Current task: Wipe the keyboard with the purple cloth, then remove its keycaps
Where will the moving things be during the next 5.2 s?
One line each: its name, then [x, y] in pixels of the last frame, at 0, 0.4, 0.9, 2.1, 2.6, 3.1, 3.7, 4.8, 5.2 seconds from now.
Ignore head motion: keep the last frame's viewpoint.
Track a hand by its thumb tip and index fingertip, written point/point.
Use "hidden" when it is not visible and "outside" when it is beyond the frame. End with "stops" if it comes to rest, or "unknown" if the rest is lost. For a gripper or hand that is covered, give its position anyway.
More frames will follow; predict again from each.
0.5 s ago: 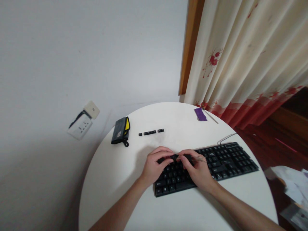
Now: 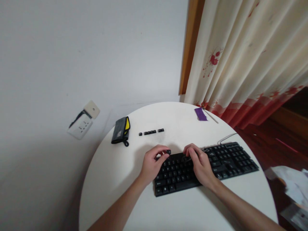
wire keycap puller: [195, 157] [186, 161] [185, 148] [169, 128] [169, 128] [170, 128] [189, 117] [204, 145] [203, 144]
black keycap: [168, 152] [175, 158] [174, 145] [166, 130] stops
left hand: [168, 154]/[170, 151] [174, 161]/[174, 157] [163, 151]/[168, 149] [157, 146]/[162, 150] stops
right hand: [190, 148]/[186, 157] [178, 162]/[174, 156] [175, 147]/[173, 144] [168, 131]/[168, 131] [167, 131]/[168, 131] [167, 132]/[167, 131] [186, 112]/[180, 118] [196, 143]/[197, 150] [195, 142]/[195, 149]

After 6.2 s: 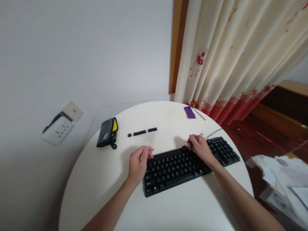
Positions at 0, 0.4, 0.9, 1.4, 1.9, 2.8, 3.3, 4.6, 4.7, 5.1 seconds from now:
wire keycap puller: [194, 141] [185, 150] [176, 160] [176, 158] [185, 153] [168, 129] [163, 127] stops
black keycap: [184, 148] [170, 153] [162, 159] [163, 156] [159, 155] [163, 132] [159, 129] stops
left hand: [148, 148]/[153, 152] [159, 154]/[161, 148] [163, 161]/[164, 154] [162, 160]/[165, 155] [161, 156]/[162, 153] [146, 147]/[153, 148] [147, 147]/[153, 151] stops
right hand: [189, 135]/[187, 143] [178, 149]/[176, 152] [170, 162]/[165, 162] [171, 159]/[166, 158] [180, 148]/[177, 155] [165, 134]/[164, 133] [161, 130]/[161, 130] stops

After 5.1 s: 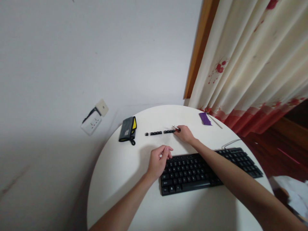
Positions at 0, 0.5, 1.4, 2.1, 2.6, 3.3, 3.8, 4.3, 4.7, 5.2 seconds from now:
wire keycap puller: [177, 129] [194, 118] [216, 145] [209, 147] [215, 146] [215, 144] [205, 154] [195, 162] [195, 162] [194, 164]
black keycap: hidden hidden hidden hidden hidden [207, 152] [190, 154] [181, 159] stops
left hand: [169, 147]/[173, 152] [168, 146]/[172, 151] [169, 147]/[171, 152] [169, 148]/[172, 152] [169, 148]/[172, 153] [170, 148]/[172, 152] [177, 155]/[179, 150] [181, 162]/[183, 157] stops
right hand: [175, 132]/[177, 133] [190, 117]/[186, 123] [210, 142]/[209, 148] [204, 145]/[204, 150] [208, 141]/[207, 149] [210, 139]/[208, 148] [198, 154]/[195, 154] [191, 165]/[186, 163] [190, 162]/[186, 161] [189, 165]/[184, 161]

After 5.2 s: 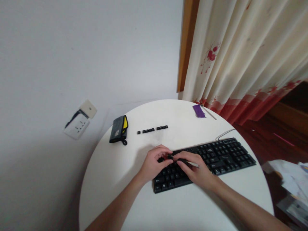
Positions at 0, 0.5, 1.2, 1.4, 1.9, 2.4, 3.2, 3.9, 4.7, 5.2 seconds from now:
wire keycap puller: [183, 161] [185, 159] [186, 158] [193, 159] [185, 161] [182, 158] [173, 124] [174, 124] [197, 111] [218, 132]
black keycap: [170, 157] [171, 156] [166, 151] [165, 148] [172, 157] [173, 156] [171, 126] stops
left hand: [173, 161]/[173, 154] [170, 158]/[175, 154] [167, 151]/[170, 150] [165, 149]/[167, 145] [171, 157]/[170, 155] [166, 150]/[169, 155] [155, 142]/[160, 151] stops
right hand: [179, 163]/[173, 159] [179, 159]/[174, 157] [180, 157]/[177, 158] [186, 152]/[186, 162] [178, 163]/[173, 156] [175, 158]/[171, 153] [172, 128]/[172, 126] [172, 127]/[173, 126] [192, 108]/[185, 113] [211, 126]/[209, 135]

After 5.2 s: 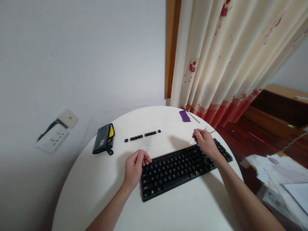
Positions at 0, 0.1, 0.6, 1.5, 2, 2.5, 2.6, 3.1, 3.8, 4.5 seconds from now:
wire keycap puller: [200, 135] [199, 137] [198, 140] [196, 140] [196, 140] [197, 139] [197, 139] [191, 144] [175, 164] [173, 163]
black keycap: hidden hidden hidden hidden hidden [190, 149] [188, 148] [179, 148] [159, 162] [160, 162]
left hand: [144, 150]/[149, 159] [144, 151]/[150, 159] [145, 151]/[150, 160] [145, 151]/[150, 160] [145, 151]/[150, 160] [145, 151]/[150, 160] [145, 151]/[150, 160] [150, 153]/[153, 158] [160, 166]/[162, 159] [161, 164]/[162, 160]
right hand: [194, 129]/[193, 138] [192, 132]/[192, 140] [190, 138]/[190, 145] [189, 137]/[189, 146] [189, 137]/[190, 145] [191, 136]/[190, 145] [191, 135]/[191, 144] [185, 142]/[185, 147] [169, 166]/[164, 166] [168, 164]/[163, 164]

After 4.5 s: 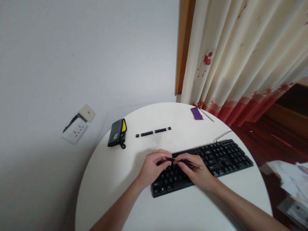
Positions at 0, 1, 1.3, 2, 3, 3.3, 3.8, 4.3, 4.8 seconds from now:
wire keycap puller: [185, 162] [189, 158] [193, 157] [183, 164] [186, 161] [185, 127] [176, 125] stops
black keycap: [171, 160] [173, 158] [167, 155] [172, 161] [176, 159] [179, 128] [171, 128] stops
left hand: [171, 162]/[173, 158] [170, 160]/[173, 156] [168, 157]/[170, 153] [171, 163]/[172, 159] [170, 162]/[171, 160] [161, 153]/[167, 157] stops
right hand: [179, 163]/[174, 162] [182, 156]/[179, 157] [194, 149]/[187, 159] [176, 167]/[172, 160] [179, 161]/[177, 157] [180, 131]/[180, 129] [174, 129]/[174, 128] stops

